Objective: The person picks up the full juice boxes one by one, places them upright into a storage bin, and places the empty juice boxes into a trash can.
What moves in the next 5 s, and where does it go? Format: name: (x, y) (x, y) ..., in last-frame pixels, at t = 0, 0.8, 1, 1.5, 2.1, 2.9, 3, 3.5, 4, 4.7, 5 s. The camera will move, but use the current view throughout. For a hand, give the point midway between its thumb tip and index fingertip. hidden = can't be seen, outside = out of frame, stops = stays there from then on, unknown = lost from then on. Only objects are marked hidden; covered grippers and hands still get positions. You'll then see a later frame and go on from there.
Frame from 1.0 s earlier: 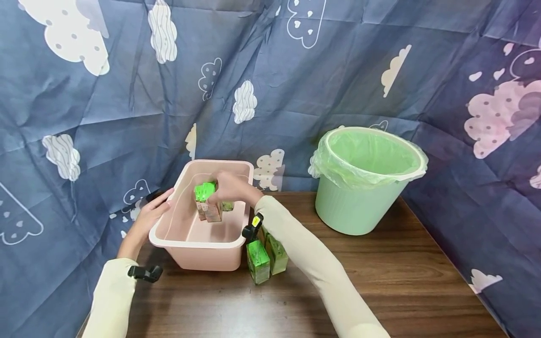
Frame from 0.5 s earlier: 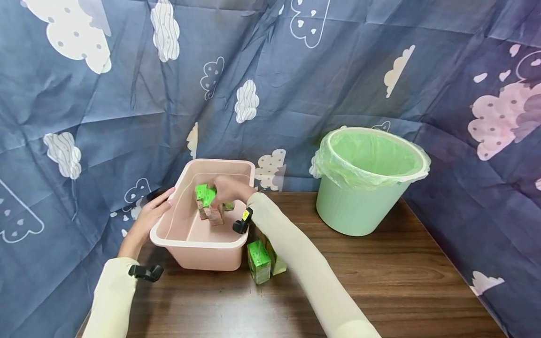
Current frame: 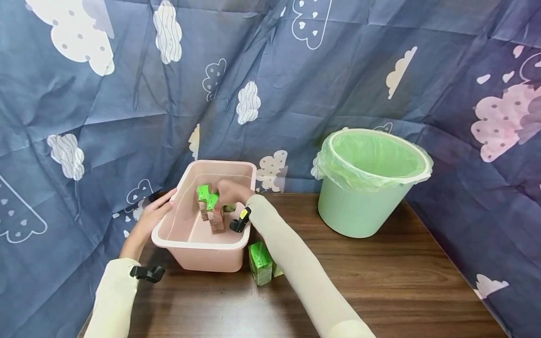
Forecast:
left hand: (184, 196) (184, 195) (184, 195) (184, 196) (183, 194) (182, 194) (182, 194) (183, 194) (183, 193) (183, 192) (173, 199)
right hand: (225, 206) (233, 202) (234, 200) (238, 202) (231, 191) (308, 158) (323, 151) (407, 136) (426, 160) stops

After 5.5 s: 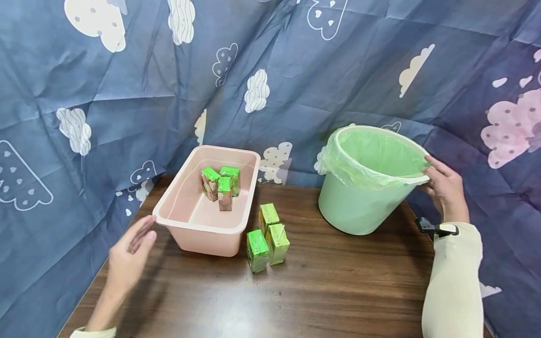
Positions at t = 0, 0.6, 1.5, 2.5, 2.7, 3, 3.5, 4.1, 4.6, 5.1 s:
bright green juice box: (257, 251) (257, 251) (258, 250) (269, 261) (277, 247) (294, 217) (308, 167) (344, 126) (365, 121) (381, 128)
left hand: (160, 225) (238, 258) (267, 239) (281, 249) (290, 236) (308, 206) (321, 152) (359, 108) (379, 101) (394, 111)

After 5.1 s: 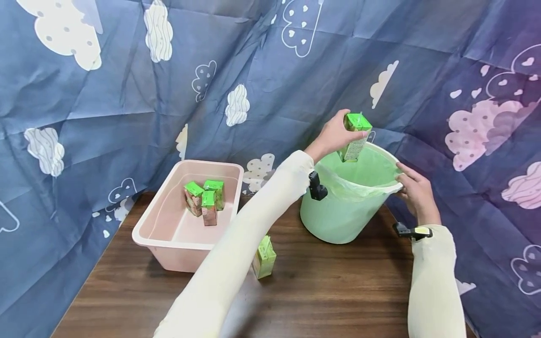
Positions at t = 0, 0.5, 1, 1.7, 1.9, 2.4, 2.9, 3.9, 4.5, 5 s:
green trash can with liner: (347, 190) (341, 194) (338, 195) stops
left hand: (366, 121) (368, 116) (354, 116) (314, 170) (296, 199) (275, 234) (269, 245) (271, 245) (276, 246) (276, 240)
right hand: (405, 169) (398, 170) (394, 172) stops

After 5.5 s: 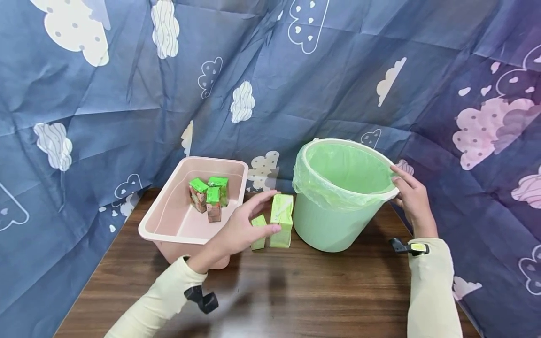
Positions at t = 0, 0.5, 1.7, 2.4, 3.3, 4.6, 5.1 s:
yellow-green juice box: (281, 221) (303, 162) (341, 159) hidden hidden hidden hidden
left hand: (288, 208) (304, 146) (348, 123) (329, 131) (290, 208) (264, 220) (267, 221)

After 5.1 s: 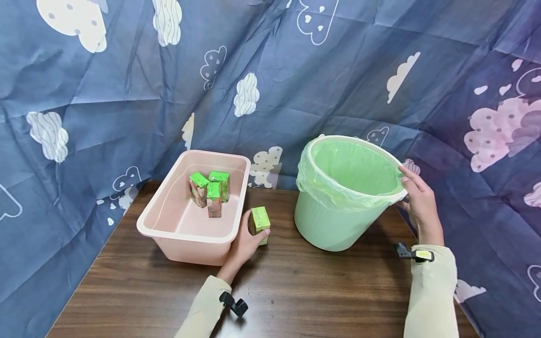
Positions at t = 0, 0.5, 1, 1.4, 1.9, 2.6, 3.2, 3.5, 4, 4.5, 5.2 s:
yellow-green juice box: (260, 224) (277, 222) (274, 220) (284, 204) (314, 165) (352, 138) (365, 132) (363, 133) (353, 175) hidden hidden
left hand: (269, 219) (284, 218) (282, 216) (291, 201) (321, 160) (359, 133) (373, 125) (371, 126) (371, 128) (369, 128) (319, 147)

